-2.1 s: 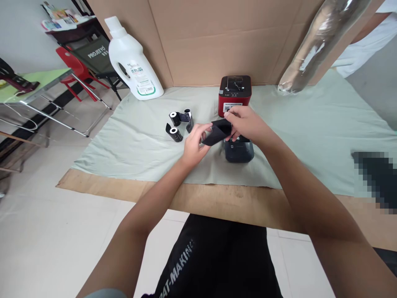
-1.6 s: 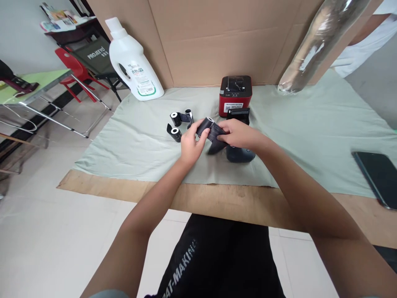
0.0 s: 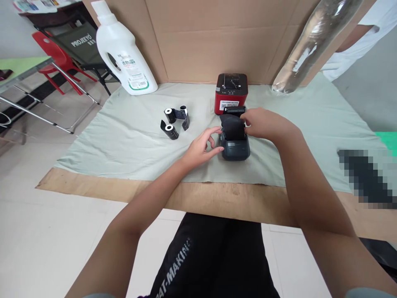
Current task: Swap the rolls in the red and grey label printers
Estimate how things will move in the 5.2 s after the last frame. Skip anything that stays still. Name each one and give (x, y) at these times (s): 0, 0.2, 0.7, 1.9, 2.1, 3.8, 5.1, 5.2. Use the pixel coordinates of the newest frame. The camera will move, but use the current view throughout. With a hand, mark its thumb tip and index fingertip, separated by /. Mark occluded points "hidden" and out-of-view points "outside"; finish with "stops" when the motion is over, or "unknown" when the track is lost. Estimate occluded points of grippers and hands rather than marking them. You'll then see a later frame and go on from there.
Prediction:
grey label printer: (236, 145) (236, 145) (236, 145) (239, 143) (240, 144) (233, 141) (270, 103) (270, 103)
left hand: (222, 148)/(222, 129) (222, 149)/(222, 128) (223, 152)/(225, 127) (232, 155)/(241, 142) (231, 157)/(243, 146) (210, 142)/(218, 144) (221, 90)/(223, 85) (223, 97)/(224, 90)
right hand: (246, 131)/(245, 132) (248, 132)/(244, 133) (244, 128)/(241, 126) (241, 121)/(240, 117) (243, 134)/(241, 130) (225, 155)/(235, 138) (229, 106)/(243, 82) (231, 110)/(247, 84)

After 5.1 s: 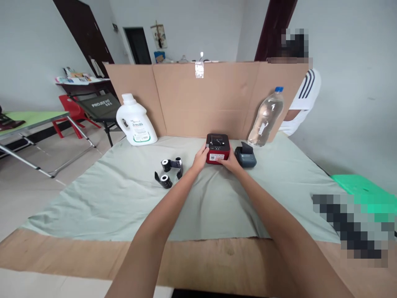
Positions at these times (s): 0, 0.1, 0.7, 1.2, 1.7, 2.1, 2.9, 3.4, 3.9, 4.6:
red label printer: (218, 149) (220, 152) (221, 187) (220, 190) stops
left hand: (208, 146)/(210, 142) (210, 152)/(211, 145) (204, 207)/(202, 185) (203, 204)/(204, 189) (204, 206)/(209, 199) (205, 205)/(207, 192) (206, 205)/(205, 188) (205, 203)/(206, 191) (204, 196)/(206, 193) (204, 192)/(205, 196)
right hand: (215, 158)/(225, 140) (218, 162)/(228, 143) (218, 213)/(234, 182) (218, 211)/(234, 180) (231, 201)/(235, 179) (232, 200)/(234, 179) (233, 201)/(235, 178) (231, 203)/(234, 178) (231, 204)/(234, 178) (238, 190)/(237, 173)

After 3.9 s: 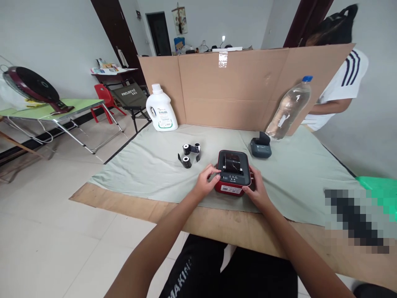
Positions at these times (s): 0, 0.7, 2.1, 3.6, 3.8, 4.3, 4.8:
left hand: (219, 175)/(220, 174) (219, 173)/(220, 176) (220, 173)/(218, 154) (227, 181)/(232, 166) (228, 188)/(235, 177) (225, 185)/(232, 167) (224, 182)/(219, 161)
right hand: (242, 185)/(247, 165) (249, 174)/(250, 161) (244, 173)/(242, 161) (248, 133)/(252, 146) (236, 160)/(238, 166) (233, 170)/(233, 172) (236, 168)/(236, 172)

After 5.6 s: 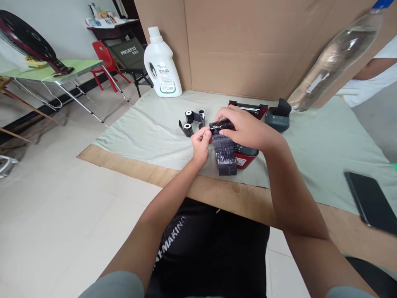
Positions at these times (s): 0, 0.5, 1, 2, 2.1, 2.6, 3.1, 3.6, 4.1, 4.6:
black label roll: (221, 127) (219, 124) (216, 122) (219, 123) (218, 123) (223, 126) (215, 123) (219, 123) (214, 115) (192, 110)
left hand: (208, 129)/(213, 135) (216, 129)/(213, 119) (215, 127)/(212, 118) (215, 125)/(215, 124) (212, 123)/(215, 126) (230, 137)/(219, 125) (223, 132)/(208, 109) (224, 133)/(214, 115) (217, 128)/(205, 110) (215, 130)/(212, 124)
right hand: (224, 132)/(217, 126) (221, 126)/(216, 123) (219, 122)/(218, 122) (222, 123)/(217, 119) (222, 125)/(216, 120) (216, 122)/(222, 114) (212, 116)/(217, 119) (218, 117)/(221, 112) (210, 115)/(210, 107) (192, 112)/(190, 108)

